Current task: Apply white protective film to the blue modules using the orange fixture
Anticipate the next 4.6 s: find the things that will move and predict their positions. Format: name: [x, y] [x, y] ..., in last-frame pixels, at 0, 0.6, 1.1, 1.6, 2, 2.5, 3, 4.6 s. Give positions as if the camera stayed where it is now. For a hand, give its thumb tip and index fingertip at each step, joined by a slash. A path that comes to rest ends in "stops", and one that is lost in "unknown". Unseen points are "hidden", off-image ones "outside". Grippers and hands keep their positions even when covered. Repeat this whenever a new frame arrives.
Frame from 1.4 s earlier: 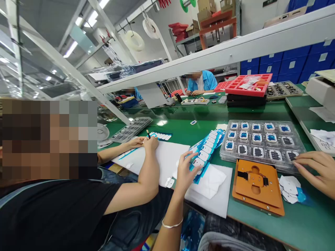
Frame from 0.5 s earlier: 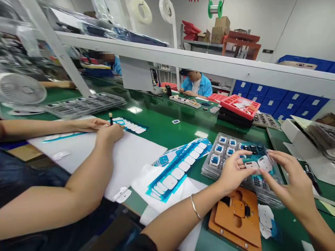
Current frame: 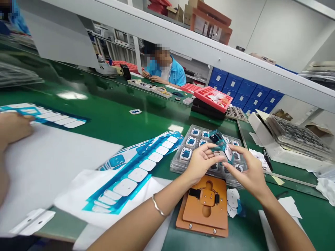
blue film backing strip: [222, 146] [221, 149] [224, 150] [174, 119] [181, 131] [173, 132] [168, 132] hidden
white film piece with black underside: [228, 151] [232, 150] [242, 146] [213, 176] [210, 181] [210, 190] [209, 193] [208, 197]
left hand: [227, 160]/[218, 149] [227, 159]/[219, 150] [223, 156]/[214, 149] [188, 133]/[183, 133] [187, 135]/[187, 123] [187, 136]/[192, 133] [187, 137]/[192, 134] [141, 180]/[133, 168]
right hand: [226, 162]/[229, 149] [233, 153]/[232, 153] [243, 147]/[244, 148] [215, 177]/[218, 174] [212, 182]/[215, 181] [212, 189]/[212, 178] [213, 193]/[210, 189] [226, 159]/[225, 156]

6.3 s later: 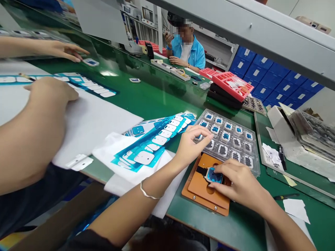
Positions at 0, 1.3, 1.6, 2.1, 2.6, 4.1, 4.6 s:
white film piece with black underside: hidden hidden hidden hidden [238, 157] [225, 170] [224, 166]
blue module with white frame: [214, 176] hidden hidden [215, 177] [240, 157] [228, 170] [227, 166]
left hand: [213, 135]/[210, 142] [204, 130]/[203, 137] [203, 129]/[202, 137] [208, 135]/[207, 141] [219, 183]/[228, 142] [229, 194]/[242, 153] [229, 189]/[240, 150]
right hand: [211, 184]/[212, 177] [190, 187]/[191, 153] [182, 187]/[187, 155] [212, 182]/[215, 174] [242, 156]/[238, 155] [228, 167]/[229, 165] [233, 164]/[235, 170]

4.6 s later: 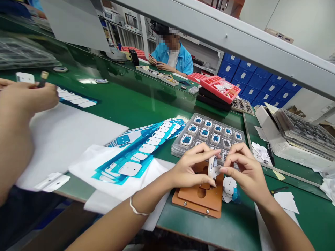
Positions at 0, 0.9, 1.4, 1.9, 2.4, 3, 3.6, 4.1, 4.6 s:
blue module with white frame: [214, 168] [202, 148] [202, 148] [207, 157] [207, 164] [210, 164] [213, 177] [214, 178] [214, 180]
left hand: [217, 190]/[225, 152] [194, 139]/[209, 141] [192, 140]/[209, 141] [192, 152]/[211, 150] [195, 159]/[213, 155] [199, 155]/[218, 156] [203, 176]/[227, 168] [204, 183]/[228, 171] [206, 191]/[231, 172]
right hand: [219, 166]/[223, 171] [242, 183]/[233, 186] [235, 185]/[233, 193] [220, 178]/[211, 172] [221, 179]/[207, 178] [220, 182]/[209, 176] [225, 175]/[219, 160] [222, 177]/[217, 163] [219, 180]/[217, 168]

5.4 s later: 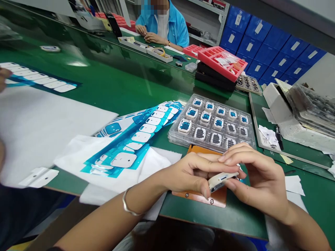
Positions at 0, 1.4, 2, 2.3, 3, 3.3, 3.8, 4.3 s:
blue module with white frame: [221, 181] [221, 188] stops
left hand: [215, 212]/[243, 173] [210, 208]/[248, 186] [210, 209]/[244, 189] [208, 208]/[241, 188] [216, 220]/[245, 188] [216, 224]/[246, 185] [217, 225]/[247, 185] [218, 225]/[245, 183]
right hand: [221, 182]/[224, 170] [223, 202]/[218, 166] [226, 200]/[219, 169] [227, 199]/[220, 168] [221, 199]/[219, 172] [222, 198]/[219, 175] [220, 200]/[219, 177] [219, 197]/[215, 181]

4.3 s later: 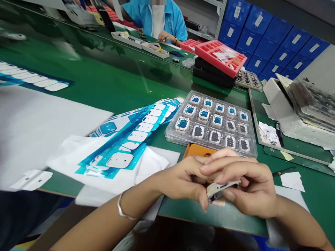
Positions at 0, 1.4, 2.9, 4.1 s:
blue module with white frame: [221, 190] [223, 190] [222, 184] [219, 177]
left hand: [216, 228]/[245, 185] [220, 224]/[238, 193] [208, 195]/[237, 167] [209, 166]/[240, 166]
right hand: [217, 199]/[212, 184] [214, 202]/[210, 193] [227, 178]/[217, 171] [219, 192]/[216, 152]

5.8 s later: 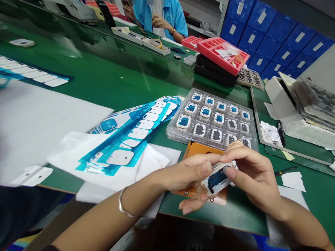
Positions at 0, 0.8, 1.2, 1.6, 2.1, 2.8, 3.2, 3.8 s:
blue module with white frame: [219, 178] [218, 180] [218, 178] [217, 174] [218, 167] [218, 170] [218, 174] [170, 136]
left hand: [217, 161]/[230, 185] [215, 166]/[232, 188] [220, 161]/[229, 195] [212, 149]/[218, 191] [207, 142]/[217, 192] [208, 147]/[214, 193] [211, 159]/[218, 191] [173, 128]/[177, 137]
right hand: [223, 169]/[219, 166] [223, 171]/[219, 169] [224, 172]/[220, 166] [226, 164]/[221, 160] [226, 157]/[221, 151] [230, 158]/[218, 155] [230, 161]/[213, 159] [239, 147]/[224, 144]

